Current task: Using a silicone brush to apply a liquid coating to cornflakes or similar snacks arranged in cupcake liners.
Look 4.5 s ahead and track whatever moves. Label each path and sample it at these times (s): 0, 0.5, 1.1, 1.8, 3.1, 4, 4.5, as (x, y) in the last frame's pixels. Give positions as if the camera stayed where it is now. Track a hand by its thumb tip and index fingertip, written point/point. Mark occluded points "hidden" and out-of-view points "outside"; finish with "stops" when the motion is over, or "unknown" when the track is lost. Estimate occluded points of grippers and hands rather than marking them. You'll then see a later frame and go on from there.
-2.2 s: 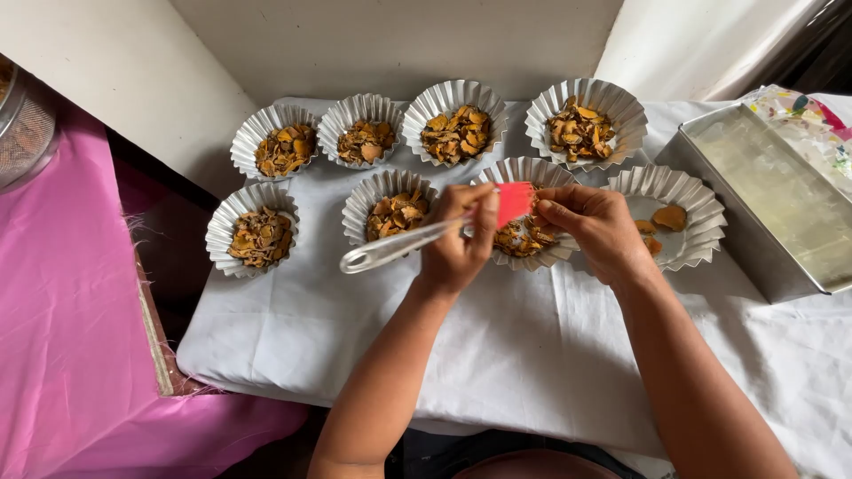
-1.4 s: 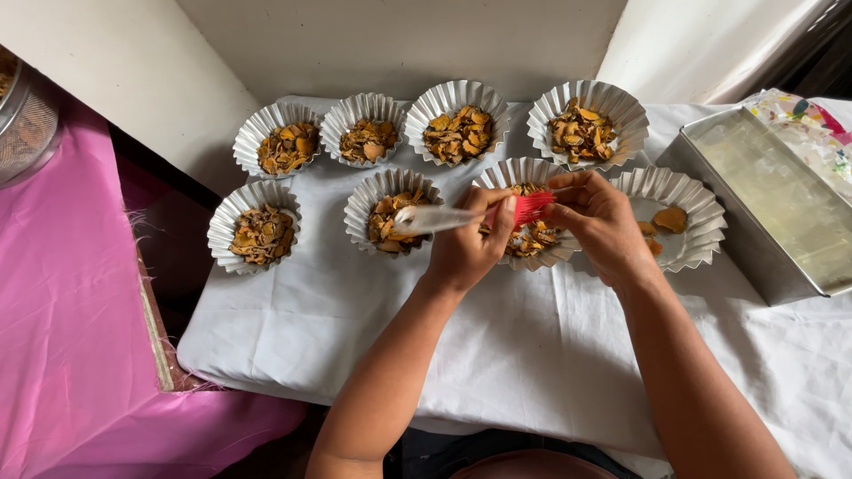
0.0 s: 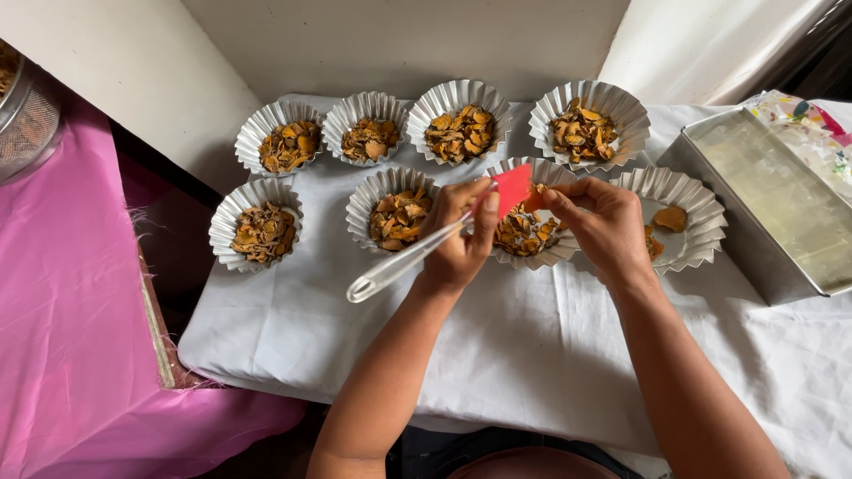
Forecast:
red silicone brush with clear handle: (446, 232) (457, 239) (441, 218) (441, 220) (455, 224) (437, 214) (436, 211)
large orange dried slice: (535, 198) (536, 196) (545, 188) (599, 174) hidden hidden hidden
left hand: (491, 199)/(490, 185) (508, 206)/(502, 191) (486, 191)/(488, 184) (486, 196)/(485, 184) (494, 199)/(494, 189) (486, 189)/(480, 175) (485, 184)/(481, 174)
right hand: (536, 190)/(541, 193) (532, 192)/(537, 194) (552, 183)/(553, 183) (603, 170)/(601, 170) (537, 202)/(536, 195) (576, 213)/(583, 217) (518, 235)/(525, 235)

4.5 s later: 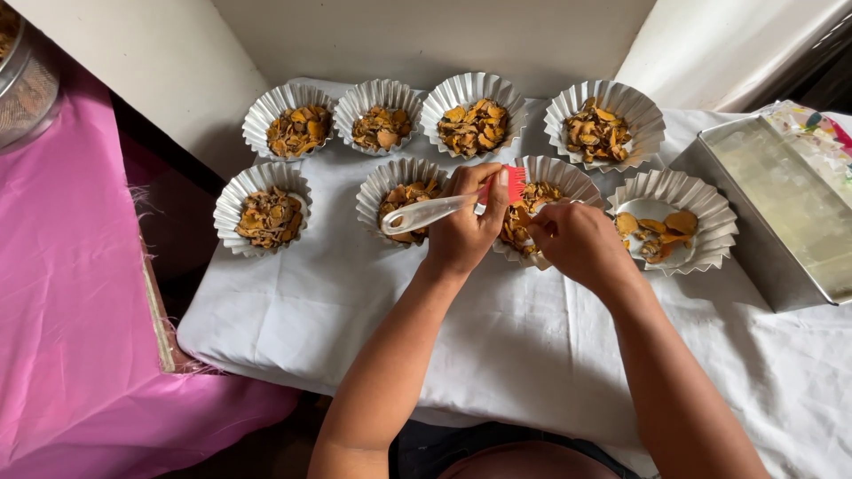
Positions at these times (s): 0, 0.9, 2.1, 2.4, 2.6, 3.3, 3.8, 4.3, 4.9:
red silicone brush with clear handle: (454, 204) (453, 210) (458, 213) (455, 221) (442, 215) (455, 212) (465, 214) (442, 222) (444, 215)
orange-brown dried slice: hidden hidden (517, 188) (522, 174) (526, 179) (537, 196) (540, 191) (534, 193) hidden
left hand: (506, 178)/(501, 168) (498, 178)/(496, 169) (499, 176)/(497, 166) (497, 183)/(494, 173) (486, 181)/(483, 169) (505, 186)/(503, 180) (511, 190)/(510, 185) (489, 195)/(490, 188) (491, 189)/(486, 180)
right hand: (530, 232)/(536, 232) (561, 214)/(566, 217) (521, 195)/(521, 189) (529, 179)/(527, 168) (524, 188)/(525, 176) (537, 203)/(537, 188) (543, 198)/(545, 189) (538, 195)/(542, 187) (645, 235)/(643, 230)

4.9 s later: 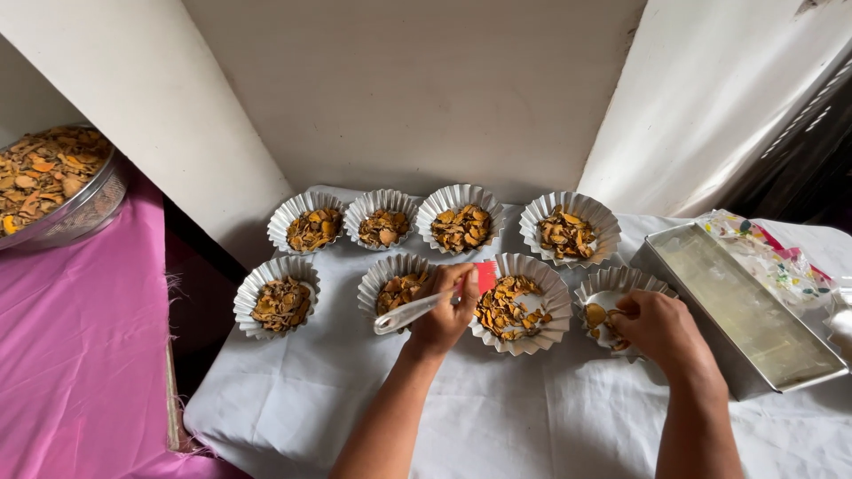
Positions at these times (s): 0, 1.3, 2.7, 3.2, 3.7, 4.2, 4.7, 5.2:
red silicone brush with clear handle: (437, 301) (461, 296) (443, 296) (446, 291) (442, 291) (445, 295) (462, 308) (446, 301)
orange-brown dried slice: hidden hidden hidden hidden hidden (518, 294) (531, 291) (585, 272)
left hand: (475, 279)/(472, 271) (496, 284)/(497, 277) (483, 272)/(481, 267) (481, 272)/(480, 267) (481, 270)/(478, 264) (486, 273)/(482, 266) (496, 287)/(497, 280) (482, 277)/(480, 270)
right hand: (620, 321)/(619, 316) (531, 294)/(529, 280) (521, 300)/(522, 292) (533, 289)/(533, 277) (574, 303)/(574, 284) (524, 303)/(520, 293) (523, 292)/(524, 286) (591, 281)/(584, 269)

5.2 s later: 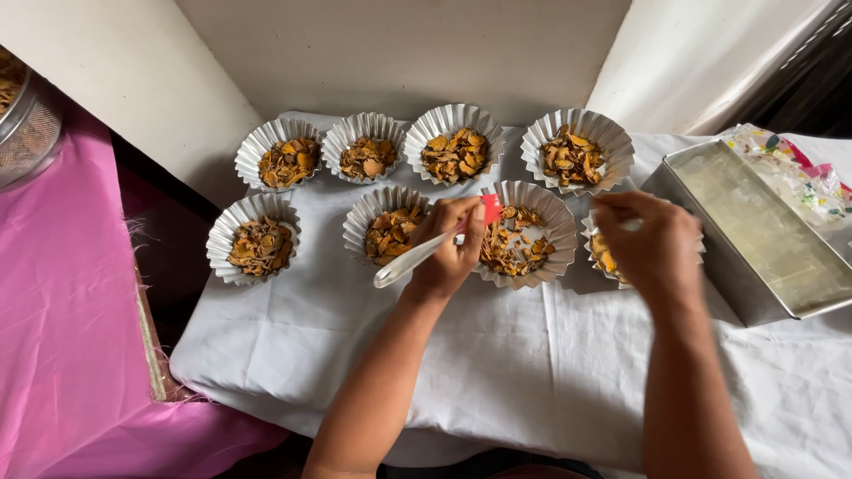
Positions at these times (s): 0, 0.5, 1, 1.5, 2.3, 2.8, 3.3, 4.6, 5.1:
red silicone brush with clear handle: (439, 241) (443, 240) (439, 242) (452, 248) (442, 238) (446, 238) (449, 237) (441, 224) (423, 224)
left hand: (479, 213)/(477, 204) (483, 208)/(482, 202) (481, 209)/(479, 201) (503, 225)/(501, 217) (481, 215)/(480, 204) (489, 210)/(485, 204) (490, 211)/(487, 206) (485, 207)/(485, 206) (469, 206)/(467, 196)
right hand: (602, 212)/(595, 200) (537, 260)/(539, 255) (517, 249)/(529, 245) (521, 232)/(534, 208) (627, 243)/(613, 232) (532, 266)/(536, 258) (527, 262)/(531, 264) (527, 221)/(531, 214) (609, 220)/(615, 222)

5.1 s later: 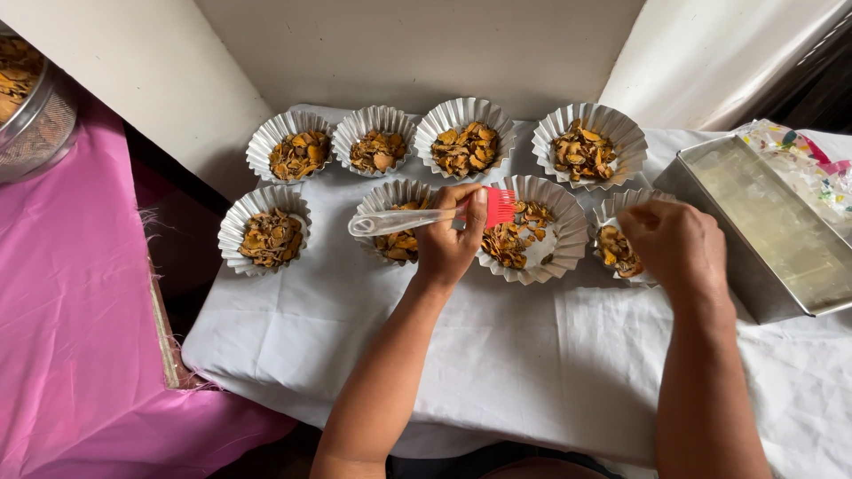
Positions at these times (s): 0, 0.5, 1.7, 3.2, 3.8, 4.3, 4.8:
red silicone brush with clear handle: (434, 216) (429, 215) (439, 229) (437, 235) (456, 223) (452, 224) (466, 239)
left hand: (481, 198)/(479, 188) (477, 190)/(476, 185) (488, 206)/(484, 191) (488, 204)/(485, 194) (498, 208)/(495, 197) (498, 201)/(495, 195) (507, 212)/(504, 203)
right hand: (621, 214)/(627, 216) (509, 250)/(514, 235) (619, 221)/(603, 205) (544, 219)/(539, 218) (647, 245)/(658, 267) (538, 244)/(536, 253) (550, 213)/(546, 212)

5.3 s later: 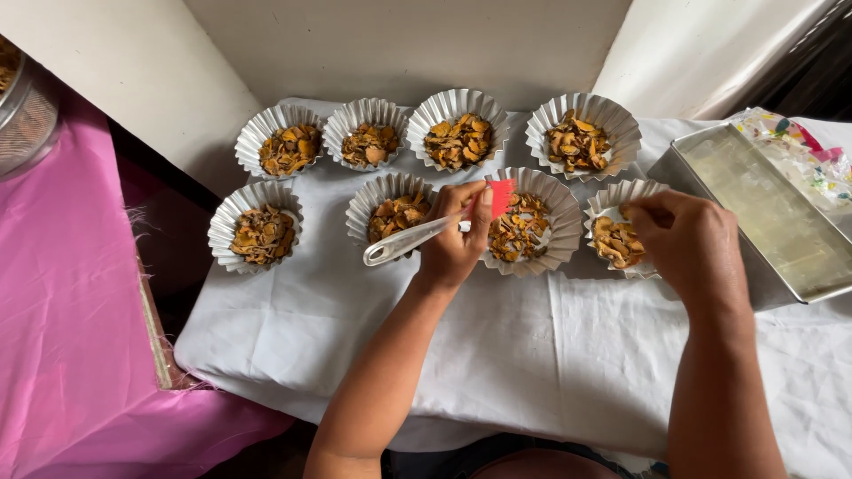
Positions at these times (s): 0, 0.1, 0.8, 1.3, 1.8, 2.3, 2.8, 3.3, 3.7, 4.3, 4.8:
red silicone brush with clear handle: (441, 225) (446, 227) (440, 224) (473, 230) (457, 220) (446, 220) (442, 224) (440, 231) (441, 218) (441, 219) (449, 219)
orange-brown dried slice: hidden hidden hidden hidden hidden hidden hidden (540, 218) (572, 195) hidden hidden
left hand: (488, 200)/(483, 187) (492, 205)/(489, 190) (486, 192)/(483, 182) (511, 210)/(507, 203) (492, 202)/(490, 191) (484, 191)/(481, 185) (489, 195)/(486, 187) (490, 201)/(489, 192) (485, 193)/(481, 185) (485, 191)/(481, 184) (492, 194)/(488, 186)
right hand: (637, 214)/(629, 209) (636, 237)/(629, 233) (520, 229)/(515, 222) (546, 216)/(541, 195) (625, 201)/(623, 185) (536, 231)/(533, 226) (524, 234)/(529, 228) (536, 214)/(539, 213) (578, 206)/(583, 199) (531, 247)/(518, 227) (518, 250)/(523, 245)

